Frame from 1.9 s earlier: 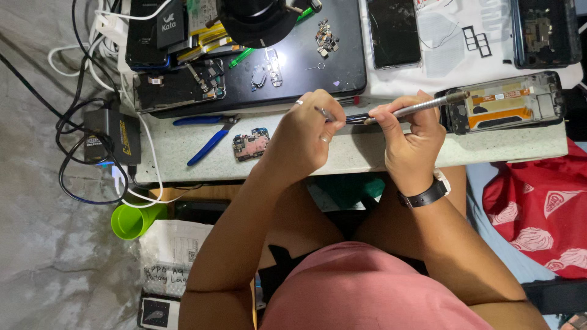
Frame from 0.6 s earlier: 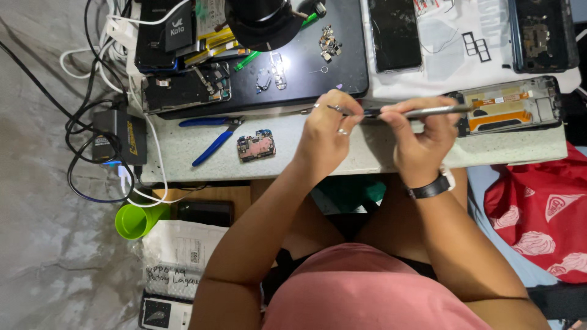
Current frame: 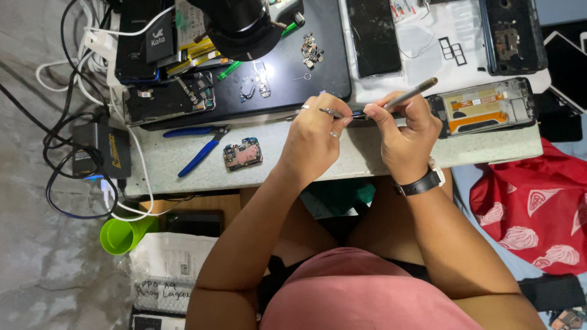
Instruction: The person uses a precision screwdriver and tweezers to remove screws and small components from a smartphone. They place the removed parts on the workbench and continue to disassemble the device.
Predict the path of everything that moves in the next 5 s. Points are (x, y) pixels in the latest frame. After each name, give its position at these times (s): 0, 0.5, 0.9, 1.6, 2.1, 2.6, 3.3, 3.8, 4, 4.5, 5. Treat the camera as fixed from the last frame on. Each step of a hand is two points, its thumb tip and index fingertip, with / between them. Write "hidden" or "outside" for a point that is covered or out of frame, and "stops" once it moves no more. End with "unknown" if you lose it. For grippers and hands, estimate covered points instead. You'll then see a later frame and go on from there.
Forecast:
metal tweezers: (332, 113) (346, 112) (331, 94) (313, 114) (316, 103) (305, 94) (341, 107) (339, 98) (338, 96) (313, 112) (326, 94)
silver pry tool with brass end: (404, 97) (401, 107) (399, 98) (402, 96) (401, 96) (405, 97) (399, 103) (398, 108) stops
left hand: (348, 120)/(346, 114) (352, 119)/(347, 116) (346, 108)/(344, 107) (330, 118)/(330, 113) (327, 114)/(326, 112) (326, 108)/(322, 108) (352, 116)/(349, 114) (351, 112)/(348, 111) (351, 111)/(349, 110) (331, 114)/(330, 114) (339, 113)/(334, 110)
right hand: (368, 105)/(382, 103) (365, 109)/(378, 108) (365, 104)/(378, 106) (364, 103)/(378, 104) (363, 104)/(378, 103) (365, 103)/(379, 103) (363, 107)/(376, 109) (363, 111)/(376, 110) (361, 113)/(373, 111) (363, 108)/(373, 110) (359, 114)/(373, 112)

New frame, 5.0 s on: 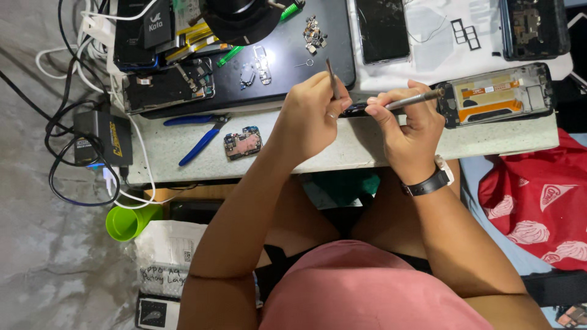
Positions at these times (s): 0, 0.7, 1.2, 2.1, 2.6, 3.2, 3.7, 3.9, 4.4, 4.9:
metal tweezers: (334, 82) (322, 104) (321, 92) (304, 107) (300, 98) (292, 108) (295, 112) (284, 116) (295, 107) (294, 119)
left hand: (347, 102)/(342, 100) (335, 111)/(334, 111) (337, 105)/(334, 103) (325, 105)/(323, 102) (321, 103)/(318, 104) (309, 106)/(309, 105) (315, 109)/(312, 109) (308, 110)/(309, 110) (308, 102)/(307, 104) (317, 114)/(313, 110)

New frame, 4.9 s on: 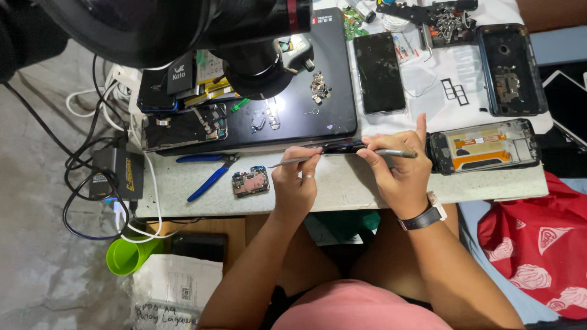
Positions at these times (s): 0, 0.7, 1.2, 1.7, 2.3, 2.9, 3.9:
metal tweezers: (295, 160) (299, 159) (297, 148) (287, 174) (291, 163) (294, 164) (313, 154)

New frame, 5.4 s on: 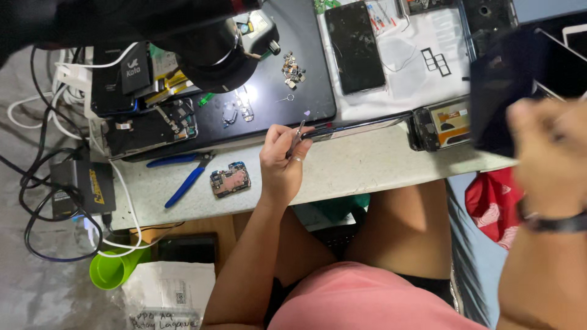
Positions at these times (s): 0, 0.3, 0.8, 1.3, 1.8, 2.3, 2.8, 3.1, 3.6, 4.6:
smartphone with white battery: (358, 126) (363, 125) (364, 128) (359, 127) (363, 126) (353, 126) (343, 156) (342, 153) (346, 159) (346, 158)
dark phone back cover: (504, 92) (567, 71) (566, 36) (487, 7) (495, 13) (492, 48) stops
metal tweezers: (296, 139) (299, 137) (299, 140) (296, 140) (297, 140) (292, 135) (272, 144) (278, 131) (294, 133) (238, 135)
silver pry tool with brass end: hidden hidden (579, 64) (448, 51) (489, 42) (425, 111) (405, 118) (395, 122) (432, 138) (379, 129)
left hand: (310, 140)/(306, 134) (315, 139)/(313, 129) (316, 141)/(316, 131) (314, 142)/(311, 133) (314, 141)/(314, 130) (307, 139)/(307, 131) (291, 136)/(298, 141) (296, 135)/(301, 132) (300, 142)/(300, 139) (251, 139)/(276, 142)
right hand: (529, 121)/(532, 127) outside outside/(585, 54) (465, 51)/(482, 49) (470, 47)/(523, 18) (403, 114)/(412, 97) (386, 127)/(389, 131) (383, 128)/(386, 129) (401, 141)/(401, 140) (380, 136)/(379, 127)

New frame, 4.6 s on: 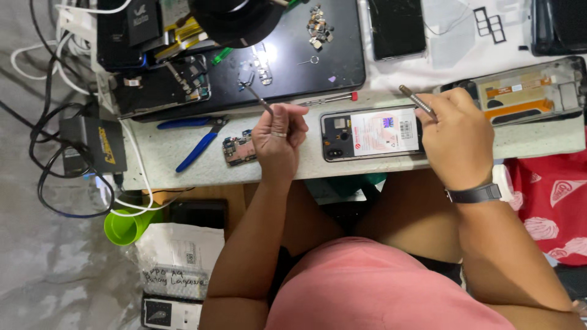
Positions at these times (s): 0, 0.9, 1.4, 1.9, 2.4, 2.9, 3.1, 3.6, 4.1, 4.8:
smartphone with white battery: (376, 134) (391, 132) (408, 127) (390, 124) (379, 130) (401, 132) (394, 146) stops
metal tweezers: (260, 101) (320, 107) (438, 102) (462, 113) (390, 122) (312, 131) (308, 148) (314, 147) (320, 151) (321, 124)
silver pry tool with brass end: (419, 103) (439, 103) (441, 166) (438, 174) (437, 173) (440, 174) (446, 162) (413, 128) (425, 84) (466, 23)
left hand: (275, 107)/(302, 111) (337, 112)/(330, 117) (416, 112)/(413, 109) (425, 121)/(425, 114) (407, 103)/(406, 99) (321, 130)/(310, 145) (324, 155)/(316, 159) (327, 155)/(334, 145) (339, 157)/(340, 154) (349, 132)/(350, 131)
right hand: (419, 111)/(419, 101) (433, 106)/(430, 97) (431, 154)/(432, 138) (436, 168)/(433, 143) (435, 160)/(432, 142) (419, 154)/(433, 142) (422, 149)/(432, 140) (404, 131)/(393, 131) (417, 93)/(413, 93) (386, 112)/(379, 103)

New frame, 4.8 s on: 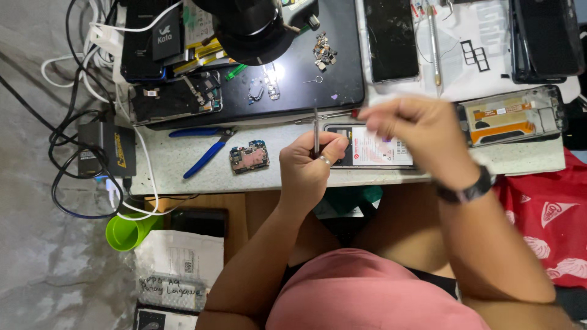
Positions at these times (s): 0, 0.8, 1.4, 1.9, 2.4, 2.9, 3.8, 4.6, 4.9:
smartphone with white battery: (371, 148) (371, 148) (371, 148) (371, 148) (371, 148) (371, 148) (376, 153) (360, 136) (359, 135)
metal tweezers: (316, 134) (336, 131) (348, 149) (385, 155) (422, 94) (421, 78) (419, 47) stops
precision screwdriver with red cap: (331, 116) (331, 116) (331, 116) (331, 116) (331, 116) (335, 113) (311, 134) (296, 129) (318, 143)
left hand: (342, 141)/(343, 141) (360, 144)/(358, 140) (360, 152)/(357, 147) (383, 164)/(379, 157) (360, 163)/(366, 156) (315, 125)/(314, 112) (283, 148)/(287, 140) (316, 146)/(278, 110) (346, 162)/(303, 122)
right hand: (376, 124)/(369, 116) (376, 143)/(369, 140) (374, 152)/(370, 150) (404, 103)/(398, 114) (434, 63)/(416, 77) (402, 39)/(415, 38) (377, 140)/(385, 129) (381, 162)/(402, 126) (361, 175)/(357, 158)

